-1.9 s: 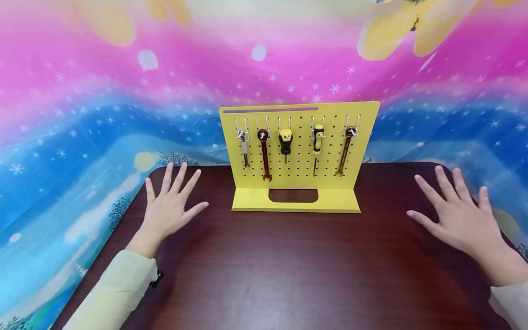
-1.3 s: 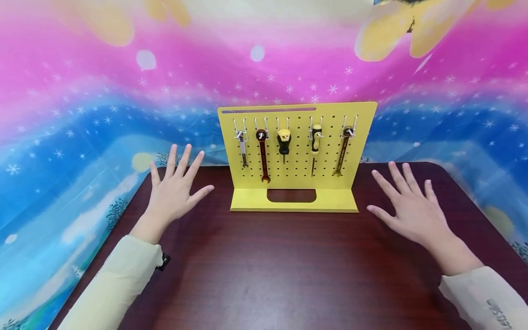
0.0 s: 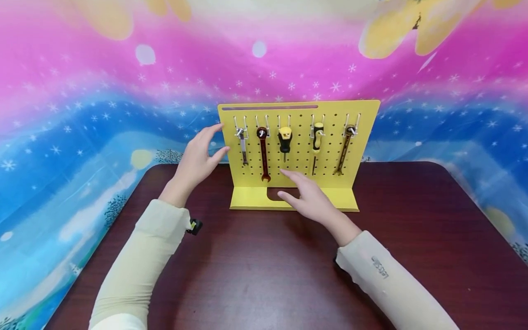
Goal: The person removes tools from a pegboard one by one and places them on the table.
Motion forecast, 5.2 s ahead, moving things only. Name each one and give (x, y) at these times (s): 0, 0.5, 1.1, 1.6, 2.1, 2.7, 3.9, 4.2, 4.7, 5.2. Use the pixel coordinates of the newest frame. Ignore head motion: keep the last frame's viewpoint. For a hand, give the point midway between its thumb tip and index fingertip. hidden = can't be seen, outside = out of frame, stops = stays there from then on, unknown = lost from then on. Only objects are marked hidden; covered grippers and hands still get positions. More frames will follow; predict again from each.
small silver wrench: (243, 148) (243, 148) (243, 148) (243, 148) (242, 151) (242, 154) (241, 161) (241, 160) (241, 164) (241, 176)
left hand: (229, 136) (235, 134) (241, 132) (244, 133) (244, 135) (244, 135) (240, 139) (240, 137) (241, 141) (244, 152)
right hand: (282, 181) (263, 174) (254, 167) (247, 168) (243, 173) (245, 176) (245, 182) (247, 182) (246, 189) (243, 203)

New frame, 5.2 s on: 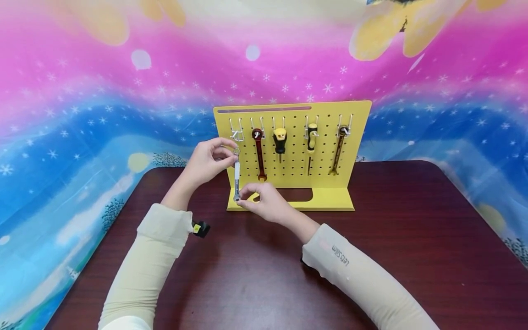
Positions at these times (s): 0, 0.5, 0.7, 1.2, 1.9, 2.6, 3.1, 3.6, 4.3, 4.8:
small silver wrench: (237, 177) (238, 188) (238, 195) (238, 207) (239, 227) (241, 236) (241, 239) stops
left hand: (240, 153) (241, 166) (241, 173) (240, 186) (242, 207) (244, 219) (244, 222) (245, 222) (243, 217) (234, 190)
right hand: (240, 203) (242, 215) (243, 221) (241, 234) (244, 255) (246, 260) (245, 261) (246, 261) (250, 252) (264, 223)

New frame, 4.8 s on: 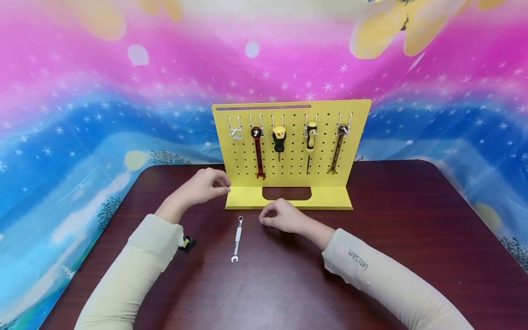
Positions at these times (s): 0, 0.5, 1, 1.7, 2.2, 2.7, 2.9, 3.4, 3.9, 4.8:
red combination wrench: (259, 153) (259, 153) (259, 153) (259, 153) (258, 155) (259, 157) (259, 158) (260, 159) (260, 160) (258, 164)
left hand: (232, 189) (223, 145) (239, 123) (254, 127) (257, 128) stops
right hand: (263, 222) (273, 195) (271, 183) (267, 178) (264, 180) (265, 184) (265, 185) (268, 186) (267, 188) (266, 194)

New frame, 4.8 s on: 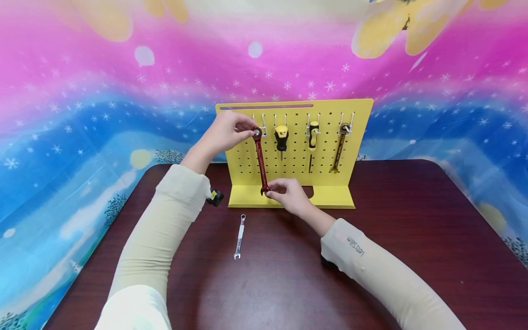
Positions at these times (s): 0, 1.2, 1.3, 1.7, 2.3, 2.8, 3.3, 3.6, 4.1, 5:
red combination wrench: (261, 162) (260, 167) (260, 168) (259, 175) (261, 192) (263, 207) (265, 220) (266, 228) (266, 237) (267, 241)
left hand: (258, 130) (258, 134) (258, 136) (256, 142) (260, 157) (263, 172) (264, 186) (266, 194) (266, 204) (267, 207)
right hand: (268, 192) (268, 199) (268, 201) (267, 209) (269, 228) (271, 244) (274, 258) (276, 265) (276, 273) (276, 276)

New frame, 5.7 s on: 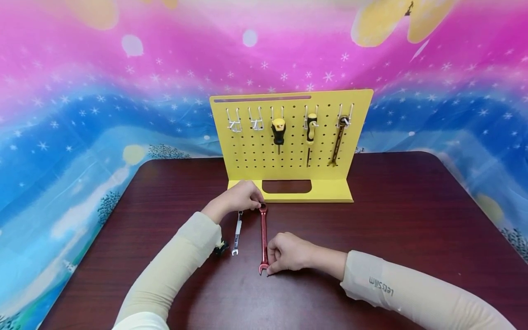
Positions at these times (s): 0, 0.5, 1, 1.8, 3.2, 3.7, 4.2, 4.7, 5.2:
left hand: (265, 205) (263, 202) (265, 192) (272, 148) (283, 119) (283, 123) stops
right hand: (274, 273) (276, 264) (285, 235) (288, 175) (279, 155) (277, 156) (278, 158) (280, 160) (280, 162)

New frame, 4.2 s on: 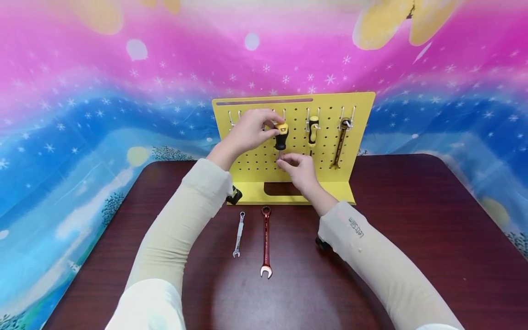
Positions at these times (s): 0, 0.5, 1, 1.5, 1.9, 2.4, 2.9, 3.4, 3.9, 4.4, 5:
stubby black and yellow screwdriver: (281, 141) (281, 142) (283, 143) (282, 146) (284, 147) (283, 154) (285, 166) (287, 180) (287, 193) (288, 205) (290, 215)
left hand: (285, 127) (286, 128) (287, 129) (288, 131) (288, 132) (286, 138) (287, 151) (288, 166) (287, 179) (288, 192) (289, 204)
right hand: (280, 160) (282, 162) (282, 164) (282, 168) (283, 170) (282, 179) (286, 191) (289, 206) (291, 219) (293, 232) (296, 242)

